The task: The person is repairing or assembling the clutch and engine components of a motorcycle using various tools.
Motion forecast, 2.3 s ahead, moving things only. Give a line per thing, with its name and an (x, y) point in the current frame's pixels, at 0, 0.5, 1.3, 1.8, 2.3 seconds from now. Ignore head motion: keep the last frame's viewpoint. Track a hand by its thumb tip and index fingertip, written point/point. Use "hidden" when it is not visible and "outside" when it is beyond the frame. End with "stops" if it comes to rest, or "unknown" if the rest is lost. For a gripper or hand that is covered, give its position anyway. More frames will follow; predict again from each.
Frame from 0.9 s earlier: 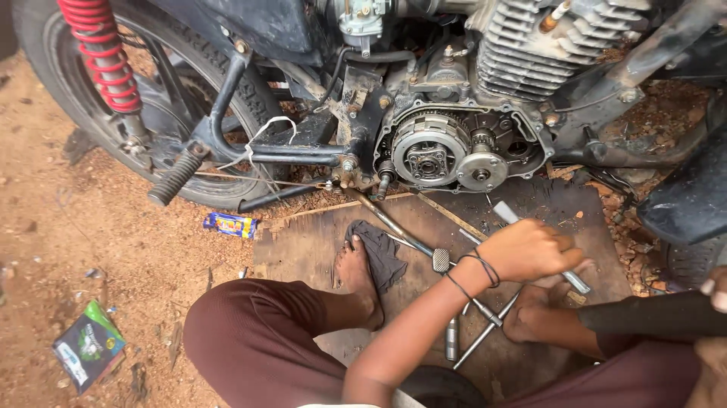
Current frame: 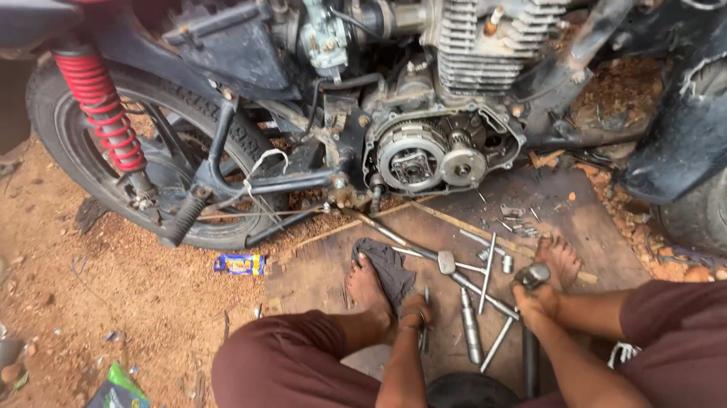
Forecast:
steel chisel: (425, 322) (459, 319) hidden hidden hidden
hammer with black handle: (530, 323) (516, 318) hidden hidden hidden
left hand: (430, 322)/(422, 306) (448, 280)/(436, 275) (346, 225)/(340, 191) (398, 230)/(362, 199) (364, 234)/(340, 206)
right hand: (511, 280)/(516, 284) (517, 285)/(535, 287) (433, 243)/(394, 184) (491, 197)/(436, 172) (453, 125)/(457, 87)

